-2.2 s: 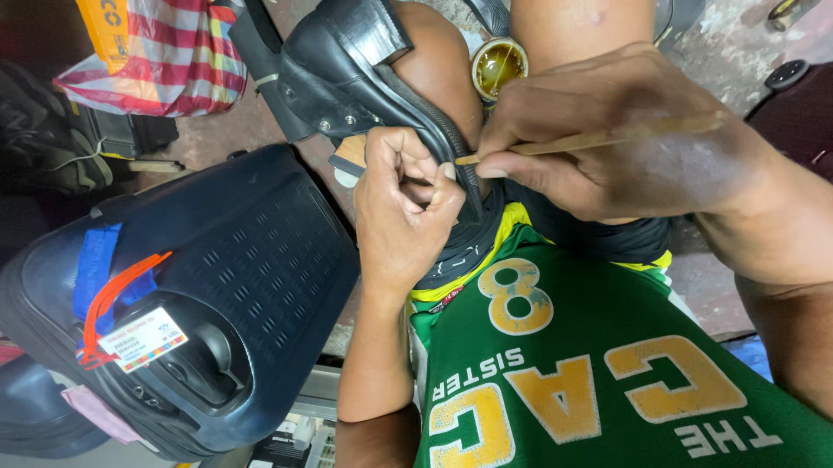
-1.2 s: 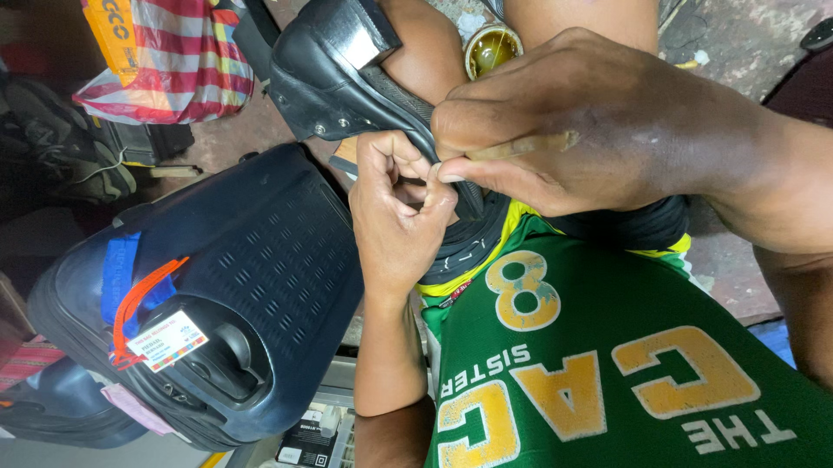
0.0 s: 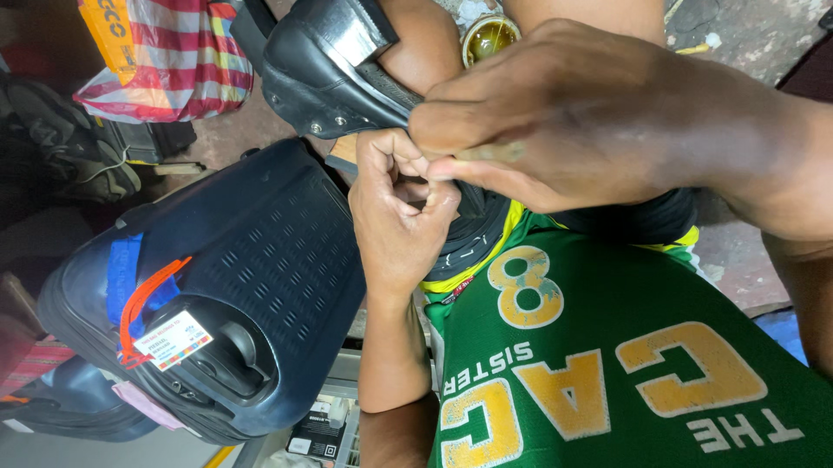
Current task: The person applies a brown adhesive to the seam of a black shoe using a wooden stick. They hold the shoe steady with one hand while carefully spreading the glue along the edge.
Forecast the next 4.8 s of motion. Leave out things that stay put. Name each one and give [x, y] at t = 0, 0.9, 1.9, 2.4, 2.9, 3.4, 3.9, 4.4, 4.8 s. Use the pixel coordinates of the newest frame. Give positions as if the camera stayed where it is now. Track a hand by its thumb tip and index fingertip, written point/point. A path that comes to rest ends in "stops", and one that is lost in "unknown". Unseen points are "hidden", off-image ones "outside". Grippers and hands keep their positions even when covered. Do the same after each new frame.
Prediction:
thin wooden stick: [482, 153] [378, 45] [554, 4] [615, 83] [516, 86] [435, 70] [405, 38] [568, 53] [500, 22]
right hand: [458, 188]/[453, 153] [399, 124]/[409, 100] [524, 40]/[533, 26] [478, 155]/[478, 134] [448, 162]/[457, 136] [414, 127]/[412, 102] [395, 108]/[398, 85] [520, 61]/[510, 38] [505, 57]/[508, 48]

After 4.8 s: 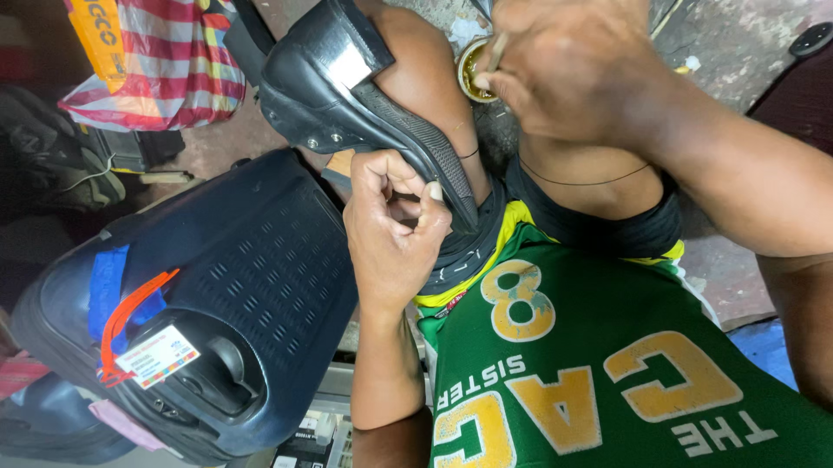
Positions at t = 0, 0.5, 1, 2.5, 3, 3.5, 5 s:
thin wooden stick: [496, 55] [617, 73] [558, 116] [490, 182] [469, 198] [619, 107] [555, 204]
right hand: [500, 86]/[504, 78] [574, 66]/[561, 92] [461, 184]/[471, 163] [447, 169]/[426, 156] [442, 178]/[427, 162] [562, 114]/[554, 92] [473, 189]/[477, 168]

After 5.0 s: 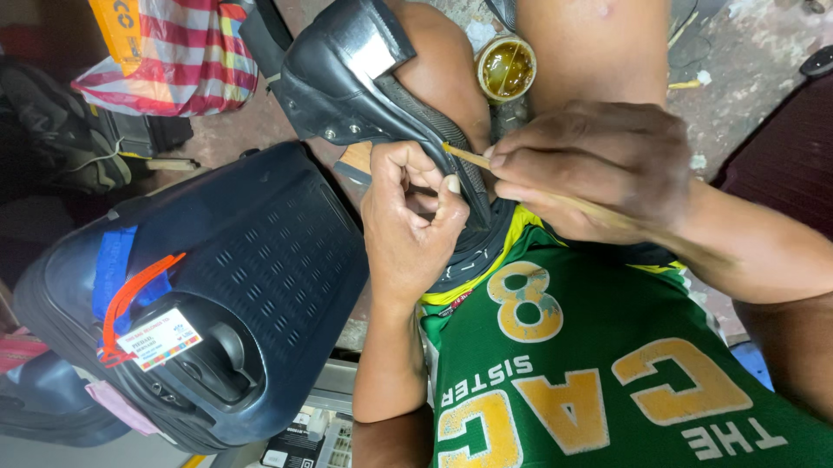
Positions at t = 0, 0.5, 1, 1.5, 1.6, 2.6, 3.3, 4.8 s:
thin wooden stick: [579, 203] [564, 202] [533, 196] [494, 173] [494, 174] [505, 175] [560, 200] [490, 174]
right hand: [495, 185]/[503, 163] [486, 178]/[487, 168] [474, 166]/[473, 161] [461, 154]/[454, 139] [460, 157]/[454, 146] [449, 152]/[449, 139] [495, 172]/[488, 159] [461, 154]/[456, 140]

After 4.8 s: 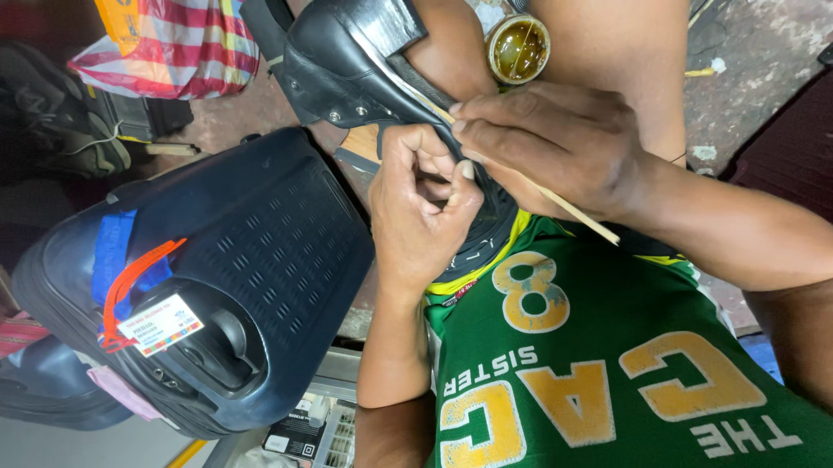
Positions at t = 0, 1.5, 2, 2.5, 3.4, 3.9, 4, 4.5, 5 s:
thin wooden stick: [505, 162] [532, 230] [547, 264] [626, 243] [591, 45] [629, 200] [610, 197] [579, 199] [557, 245]
left hand: [469, 167]/[440, 154] [465, 158]/[435, 152] [465, 157]/[436, 149] [453, 155]/[428, 151] [459, 165]/[433, 153] [466, 158]/[438, 152] [465, 159]/[436, 149] [464, 153]/[435, 148] [446, 149]/[433, 144]
right hand: [474, 142]/[470, 126] [502, 194]/[501, 177] [524, 239]/[523, 228] [569, 205]/[582, 187] [555, 68]/[567, 56] [554, 170]/[557, 162] [533, 169]/[540, 160] [511, 173]/[511, 159] [507, 202]/[508, 190]

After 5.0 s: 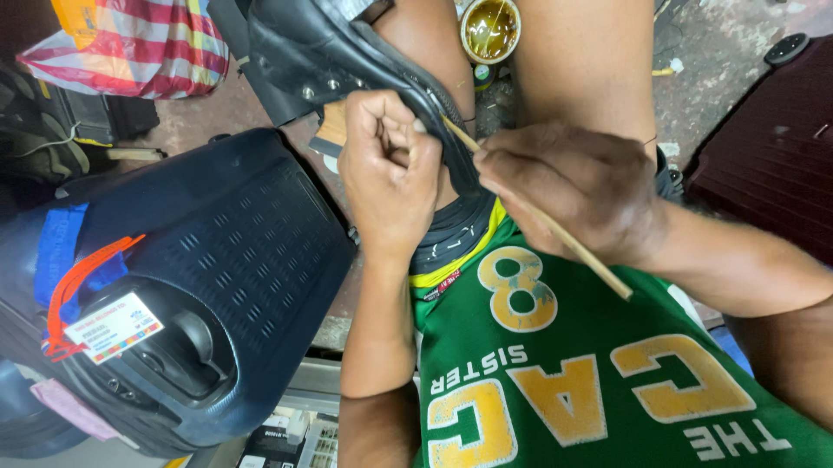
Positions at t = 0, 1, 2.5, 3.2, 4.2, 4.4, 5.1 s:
black leather shoe: [355, 61] [357, 54] [378, 44] [403, 63] [383, 63] [378, 59] [381, 67]
thin wooden stick: [535, 211] [565, 183] [582, 208] [615, 199] [575, 32] [569, 6] [602, 186]
left hand: [421, 123]/[407, 117] [449, 173]/[443, 81] [477, 123]/[458, 71] [474, 125]/[479, 105] [452, 115]/[457, 119] [460, 122]/[456, 116] [460, 121]/[454, 119]
right hand: [483, 170]/[484, 155] [507, 154]/[505, 132] [527, 171]/[537, 149] [544, 172]/[552, 153] [546, 39]/[551, 30] [540, 29]/[552, 24] [528, 151]/[531, 138]

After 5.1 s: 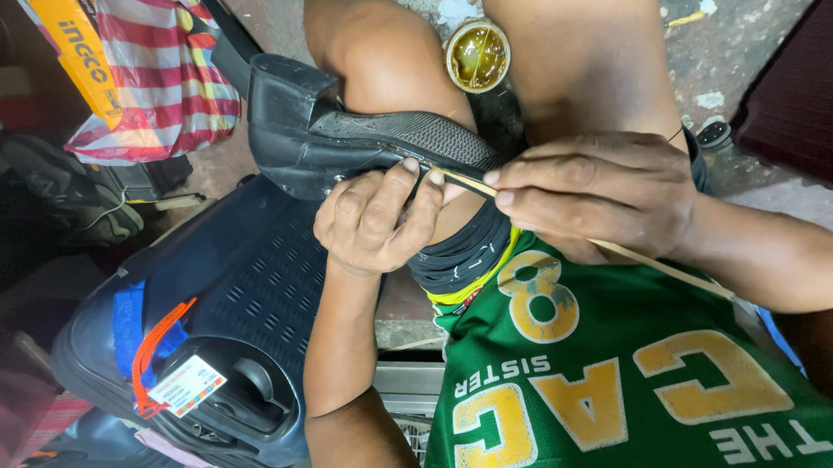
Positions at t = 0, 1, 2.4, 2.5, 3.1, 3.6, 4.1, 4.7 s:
thin wooden stick: [583, 235] [586, 249] [511, 31] [507, 47] [641, 195] [587, 230] [563, 217] [587, 255]
right hand: [506, 207]/[504, 197] [534, 215]/[530, 208] [522, 52]/[516, 44] [541, 42]/[540, 39] [574, 184]/[579, 160] [502, 201]/[507, 195] [492, 191]/[491, 189] [524, 213]/[523, 211]

